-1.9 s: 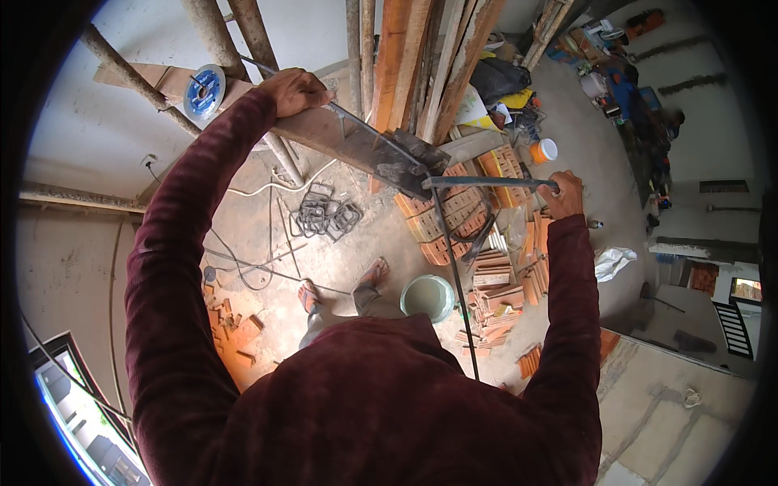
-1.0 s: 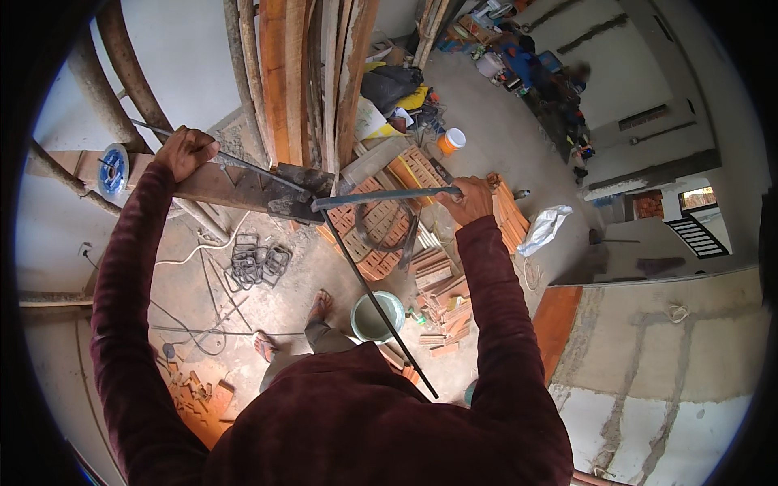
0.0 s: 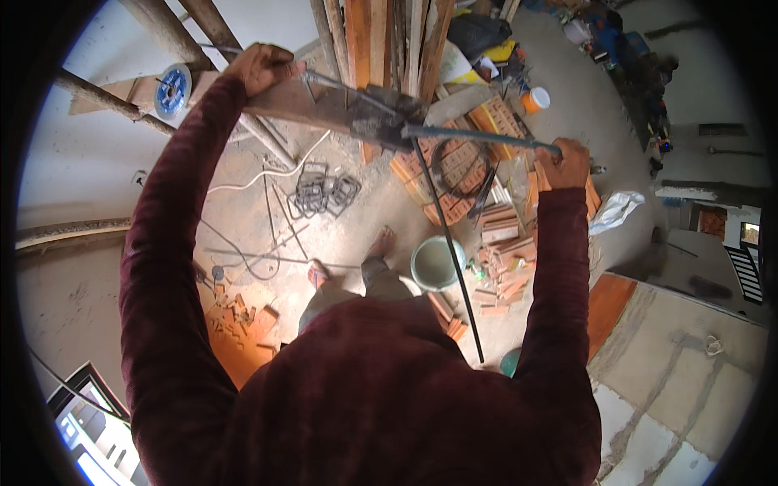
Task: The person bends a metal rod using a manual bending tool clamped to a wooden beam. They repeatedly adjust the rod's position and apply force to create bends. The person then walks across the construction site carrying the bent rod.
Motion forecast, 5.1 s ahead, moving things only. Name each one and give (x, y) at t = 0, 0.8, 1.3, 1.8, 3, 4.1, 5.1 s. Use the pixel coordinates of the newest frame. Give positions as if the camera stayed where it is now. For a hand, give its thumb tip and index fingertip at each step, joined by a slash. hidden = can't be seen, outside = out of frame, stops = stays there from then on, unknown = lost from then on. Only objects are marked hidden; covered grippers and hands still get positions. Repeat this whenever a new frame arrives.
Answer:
bent metal rod: (389, 112) (385, 102) (382, 104) (383, 95) (403, 86) (387, 97) (296, 124)
blue rebar bending lever: (483, 136) (487, 136) (483, 143) (476, 152) (481, 183) (553, 164) (466, 302)
left hand: (302, 68)/(280, 70) (304, 58)/(275, 64) (301, 62)/(281, 66) (290, 58)/(279, 57) (320, 52)/(313, 52) (335, 278)/(345, 289) (308, 298)/(315, 318)
right hand: (534, 145)/(556, 148) (534, 151)/(560, 161) (533, 164)/(560, 178) (523, 189)/(545, 198) (498, 245)/(521, 258) (537, 224)/(525, 233) (424, 310)/(412, 321)

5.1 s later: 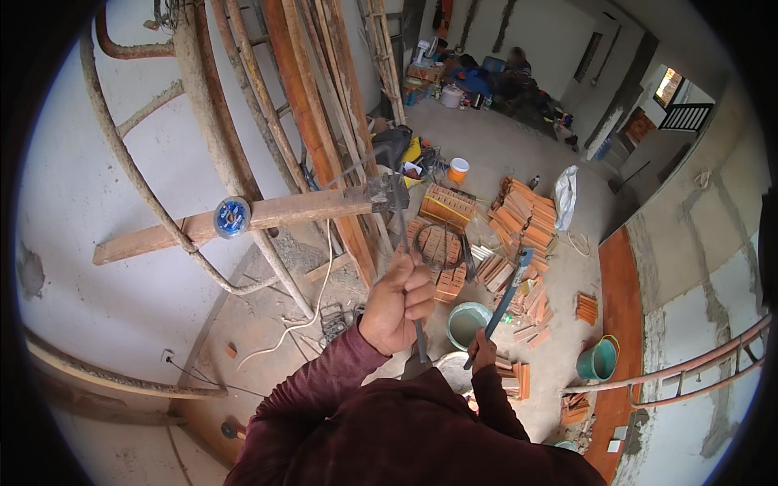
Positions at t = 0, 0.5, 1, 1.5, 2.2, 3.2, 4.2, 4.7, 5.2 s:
bent metal rod: (383, 152) (501, 60) (479, 48) (399, 158) (387, 190) (381, 191) (382, 192) (384, 193) (374, 201)
blue rebar bending lever: (504, 301) (538, 292) (590, 199) (548, 173) (521, 211) (514, 214) (515, 256) (480, 257) (462, 183)
left hand: (407, 251)/(416, 257) (447, 248)/(446, 271) (357, 240)/(359, 273) (357, 298)/(368, 323) (342, 297)/(346, 317) (329, 292)/(330, 285) (322, 286)/(325, 283) (321, 284)/(325, 283) (316, 295)/(316, 293)
right hand: (482, 330)/(479, 347) (488, 312)/(484, 331) (578, 188)/(577, 171) (545, 160)/(530, 148) (514, 198)/(503, 195) (506, 205)/(497, 202) (507, 265)/(502, 278) (521, 290)/(524, 299) (503, 165)/(510, 162)

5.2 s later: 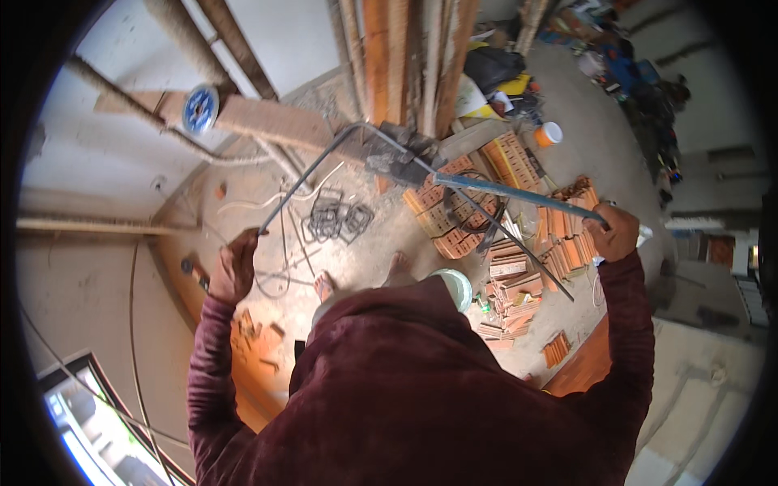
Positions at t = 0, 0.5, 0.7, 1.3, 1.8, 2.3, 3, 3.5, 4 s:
blue rebar bending lever: (523, 194) (489, 139) (483, 134) (478, 129) (480, 132) (465, 132) (476, 138) stops
right hand: (586, 220)/(597, 223) (549, 134)/(563, 131) (542, 120)/(555, 113) (524, 100)/(536, 84) (523, 107)/(536, 89) (500, 97)/(513, 83) (520, 106)/(530, 96) (525, 108)/(539, 95) (532, 108)/(546, 95)

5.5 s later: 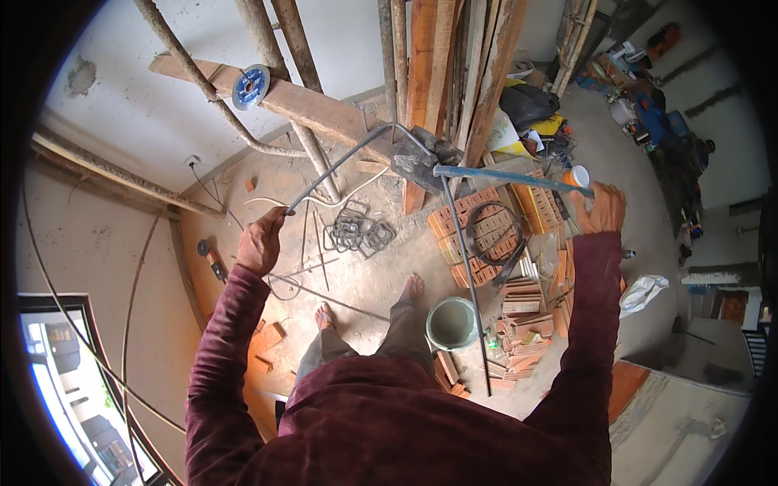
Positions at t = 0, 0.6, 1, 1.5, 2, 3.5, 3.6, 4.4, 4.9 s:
bent metal rod: (416, 141) (422, 146) (423, 142) (434, 141) (428, 139) (432, 146) (433, 146) (431, 144) (426, 136)
blue rebar bending lever: (515, 177) (510, 183) (519, 182) (537, 200) (541, 196) (528, 219) (529, 220) (521, 237) (556, 234)
left hand: (282, 218)/(288, 213) (400, 318)/(409, 286) (465, 343)/(468, 356) (419, 351)/(403, 354) (407, 340)/(383, 351) (399, 369)/(378, 354) (397, 368)/(377, 354) (334, 300)/(314, 309) (370, 292)/(366, 311)
right hand: (571, 191)/(591, 192) (570, 208)/(590, 211) (571, 208)/(591, 207) (572, 243)/(593, 249) (578, 232)/(597, 241) (560, 258)/(577, 277) (561, 258)/(578, 278) (523, 304)/(541, 317) (502, 299)/(489, 318)

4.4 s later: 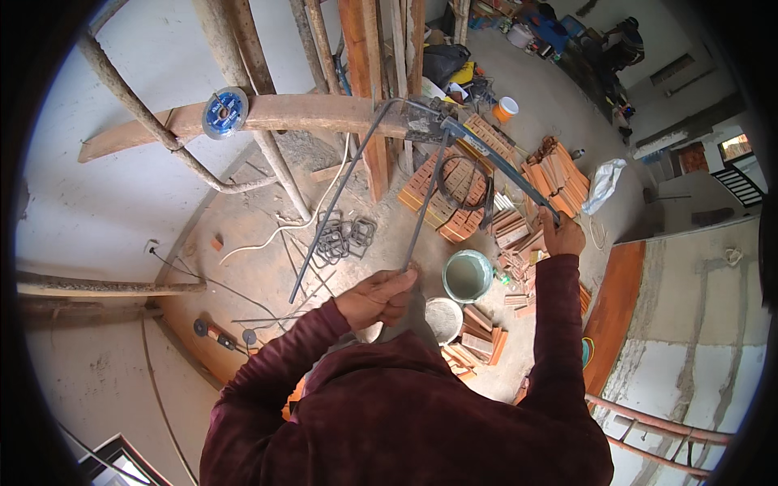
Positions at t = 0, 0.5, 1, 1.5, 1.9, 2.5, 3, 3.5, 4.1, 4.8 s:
bent metal rod: (422, 108) (411, 104) (464, 51) (301, 277) (274, 430) (266, 350) (294, 329) (309, 262) (375, 258) (485, 284)
blue rebar bending lever: (503, 165) (529, 150) (462, 243) (404, 271) (367, 269) (353, 208) stops
second U-shaped metal rod: hidden hidden hidden (476, 175) (476, 175) (478, 175) (491, 175) (559, 203) (496, 313) (471, 308)
left hand: (413, 271)/(396, 293) (423, 258)/(426, 278) (396, 237)/(397, 265) (273, 375)/(271, 381) (279, 443)/(277, 445) (267, 426)/(262, 421) (274, 372)/(271, 372) (278, 311)/(276, 313) (321, 288)/(311, 291) (428, 319)/(431, 328)
right hand: (540, 210)/(555, 216) (522, 215)/(518, 236) (470, 286)/(468, 299) (406, 283)/(407, 288) (377, 274)/(377, 275) (448, 207)/(449, 207) (485, 188)/(482, 195) (542, 222)/(535, 234) (470, 333)/(456, 345) (429, 342)/(407, 332)

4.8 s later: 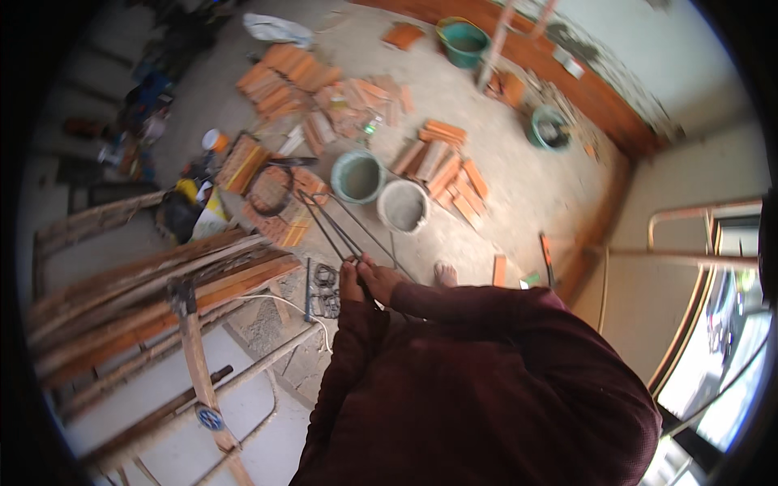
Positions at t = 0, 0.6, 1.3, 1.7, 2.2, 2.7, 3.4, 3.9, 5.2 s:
bent metal rod: (311, 207) (361, 196) (294, 248) (305, 221) (402, 174) (395, 219) (376, 191) (398, 292) (460, 266)
second U-shaped metal rod: (331, 224) (371, 223) (324, 251) (337, 235) (395, 187) (401, 229) (397, 202) (413, 292) (481, 234)
wooden-handled trowel: (551, 130) (551, 130) (551, 130) (551, 130) (551, 130) (551, 130) (551, 130) (562, 159) (476, 58)
left hand: (345, 264)/(358, 259) (359, 224)/(364, 227) (290, 249)/(291, 251) (310, 243)/(314, 247) (384, 202)/(384, 205) (393, 260)/(389, 261) (388, 252)/(390, 252) (411, 342)/(414, 344) (502, 304)/(510, 302)
right hand: (363, 267)/(364, 279) (478, 318)/(479, 317) (512, 312)/(510, 313) (545, 263)/(544, 266) (527, 230)/(525, 234) (556, 226)/(556, 229) (581, 155)/(580, 158) (588, 147)/(591, 157) (482, 52)/(478, 56)

